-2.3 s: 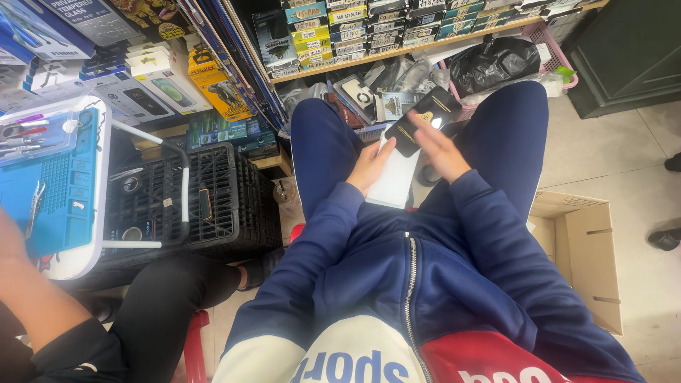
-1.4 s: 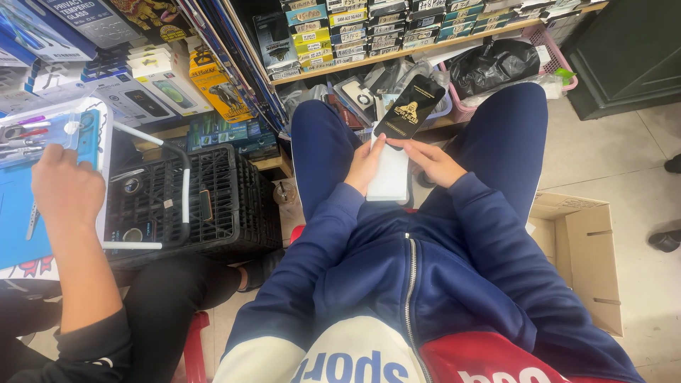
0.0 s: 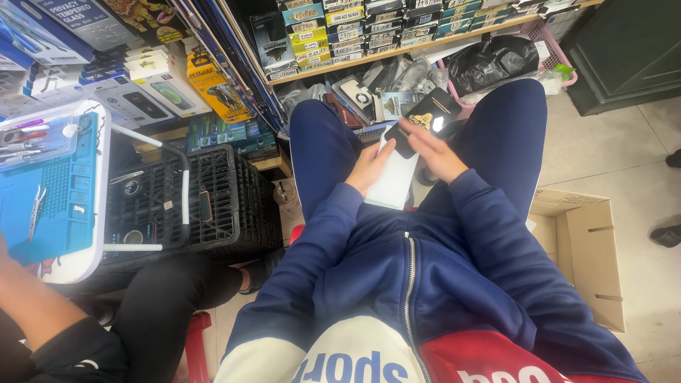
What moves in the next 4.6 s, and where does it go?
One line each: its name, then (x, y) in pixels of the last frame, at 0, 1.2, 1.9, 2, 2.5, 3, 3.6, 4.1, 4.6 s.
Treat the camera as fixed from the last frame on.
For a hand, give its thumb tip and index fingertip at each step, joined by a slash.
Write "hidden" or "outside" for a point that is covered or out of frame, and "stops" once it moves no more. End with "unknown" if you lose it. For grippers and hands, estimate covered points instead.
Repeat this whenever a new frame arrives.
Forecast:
black screen protector with gold print: (422, 121) (426, 125) (424, 120) (424, 118) (429, 120) (417, 131) (456, 101) (437, 108) (424, 125)
left hand: (397, 139)/(401, 153) (400, 142)/(403, 150) (394, 141)/(401, 148) (395, 140)/(400, 149) (390, 135)/(397, 138) (395, 138)/(401, 140) (398, 137)/(399, 139) (400, 137)/(400, 141) (403, 141)/(403, 144)
right hand: (408, 133)/(399, 118) (434, 117)/(439, 94) (450, 115)/(472, 93) (451, 114)/(482, 98) (433, 120)/(433, 121) (425, 124)/(422, 128) (469, 106)/(465, 106) (447, 112)/(445, 109) (429, 120)/(427, 116)

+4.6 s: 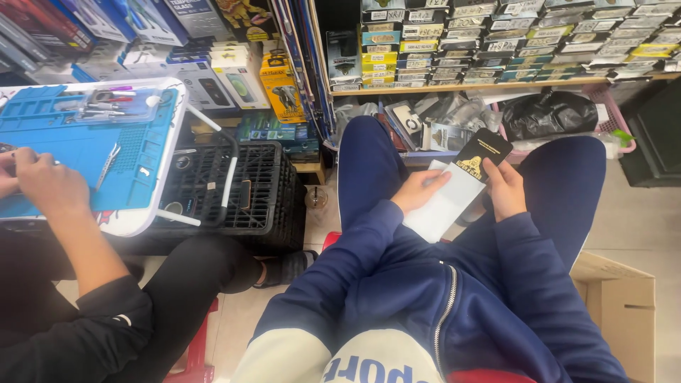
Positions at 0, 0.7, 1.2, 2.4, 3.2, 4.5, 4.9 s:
black screen protector with gold print: (477, 162) (457, 162) hidden hidden hidden hidden hidden
white paper sleeve: (444, 203) (436, 199) (444, 194) (584, 344) (570, 354) hidden hidden
white paper sleeve: hidden hidden hidden (432, 198) (433, 199) (447, 193) (442, 191)
left hand: (456, 173)/(453, 176) (449, 166)/(444, 170) (450, 164)/(447, 168) (433, 170)/(448, 180) (434, 184)/(447, 170) (457, 185)/(454, 188) (452, 175)/(450, 178)
right hand: (483, 158)/(481, 153) (466, 170)/(470, 160) (463, 171)/(466, 157) (620, 358)/(619, 355) (636, 210)/(640, 205) (469, 167)/(468, 168) (473, 160)/(471, 165)

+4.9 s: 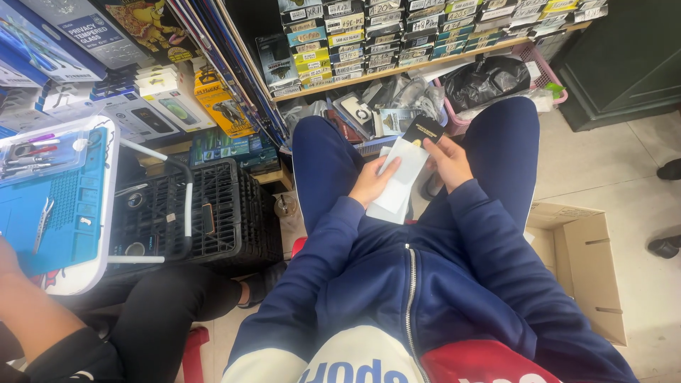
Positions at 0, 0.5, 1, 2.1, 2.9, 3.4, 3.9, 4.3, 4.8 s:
black screen protector with gold print: (418, 138) (429, 135) (418, 137) (414, 139) (408, 130) (408, 132) (407, 129) (415, 139) (419, 145)
white paper sleeve: (399, 176) (397, 182) (393, 180) (391, 180) (387, 177) (388, 175) (388, 176) (394, 181) (390, 187)
left hand: (404, 158)/(404, 160) (402, 154)/(401, 157) (395, 152)/(397, 152) (393, 151)/(396, 152) (384, 149)/(391, 151) (388, 146)/(392, 148) (385, 147)/(389, 149) (393, 153)/(397, 157) (393, 158)/(398, 160)
right hand: (422, 139)/(422, 144) (448, 129)/(444, 128) (416, 141)/(408, 125) (426, 138)/(434, 115) (395, 166)/(385, 153) (428, 137)/(437, 112) (410, 149)/(398, 150) (423, 140)/(422, 120) (430, 135)/(448, 108)

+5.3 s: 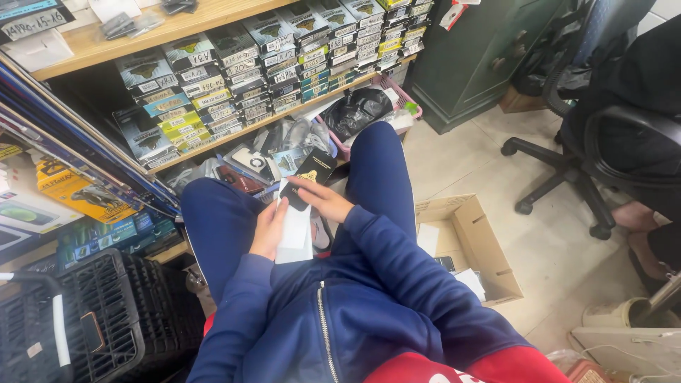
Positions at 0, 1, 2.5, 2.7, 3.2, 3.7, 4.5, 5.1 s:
black screen protector with gold print: (309, 178) (298, 174) (292, 170) (301, 173) (304, 176) (304, 178) (305, 183) (320, 159)
right hand: (298, 188)/(288, 176) (289, 201)/(277, 191) (309, 173)/(305, 156) (315, 169)/(322, 145) (315, 166)/(316, 143) (294, 185)/(285, 175) (304, 177)/(303, 175) (324, 160)/(324, 156)

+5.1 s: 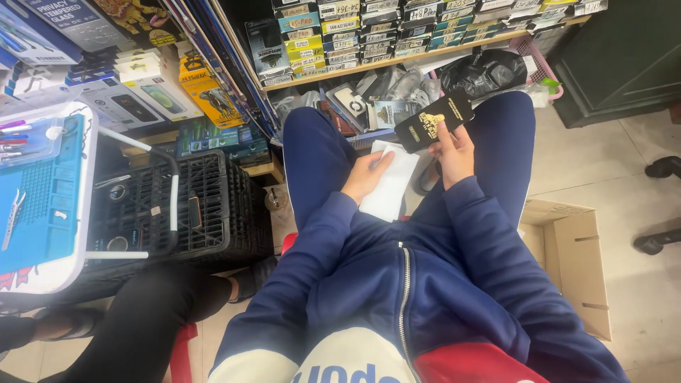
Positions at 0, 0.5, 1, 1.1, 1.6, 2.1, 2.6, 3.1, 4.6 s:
black screen protector with gold print: (434, 121) (430, 124) (413, 137) (413, 140) (404, 142) (400, 145) hidden hidden hidden
white paper sleeve: (389, 185) (387, 184) (387, 184) (388, 185) (387, 183) (386, 182) (386, 181) (581, 169) (568, 304)
left hand: (399, 151)/(397, 154) (396, 150)/(393, 154) (400, 150)/(398, 156) (399, 151)/(398, 155) (396, 147)/(395, 152) (393, 147)/(392, 151) (391, 147)/(392, 151) (381, 156)/(395, 156) (404, 162)/(405, 146)
right hand: (439, 123)/(439, 119) (435, 124)/(434, 120) (418, 134)/(431, 115) (429, 132)/(446, 107) (417, 136)/(414, 131) (411, 141)/(404, 139) (399, 155)/(400, 146) (617, 173)/(619, 162) (412, 152)/(416, 136)

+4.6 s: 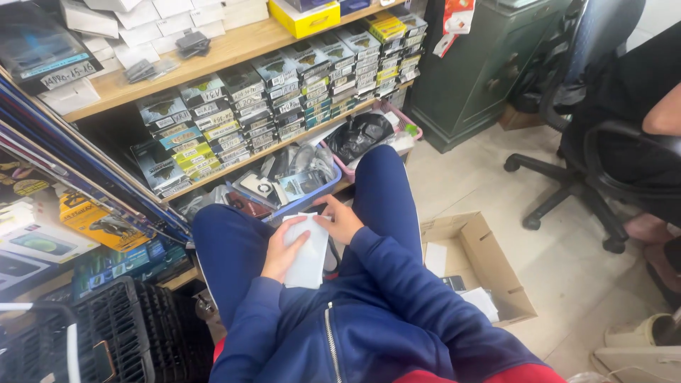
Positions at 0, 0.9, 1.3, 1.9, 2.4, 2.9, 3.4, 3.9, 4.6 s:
black screen protector with gold print: hidden (318, 213) (320, 205) (324, 193) (323, 198) (313, 197) (319, 202) stops
left hand: (309, 231)/(306, 217) (308, 229)/(307, 227) (312, 231)/(311, 227) (307, 224)/(307, 225) (305, 221)/(308, 222) stops
right hand: (316, 218)/(314, 204) (311, 219)/(311, 209) (317, 214)/(316, 209) (330, 189)/(330, 193) (336, 184)/(334, 186) (309, 209)/(300, 194) (331, 190)/(334, 166) (304, 211)/(294, 198) (316, 199)/(313, 178)

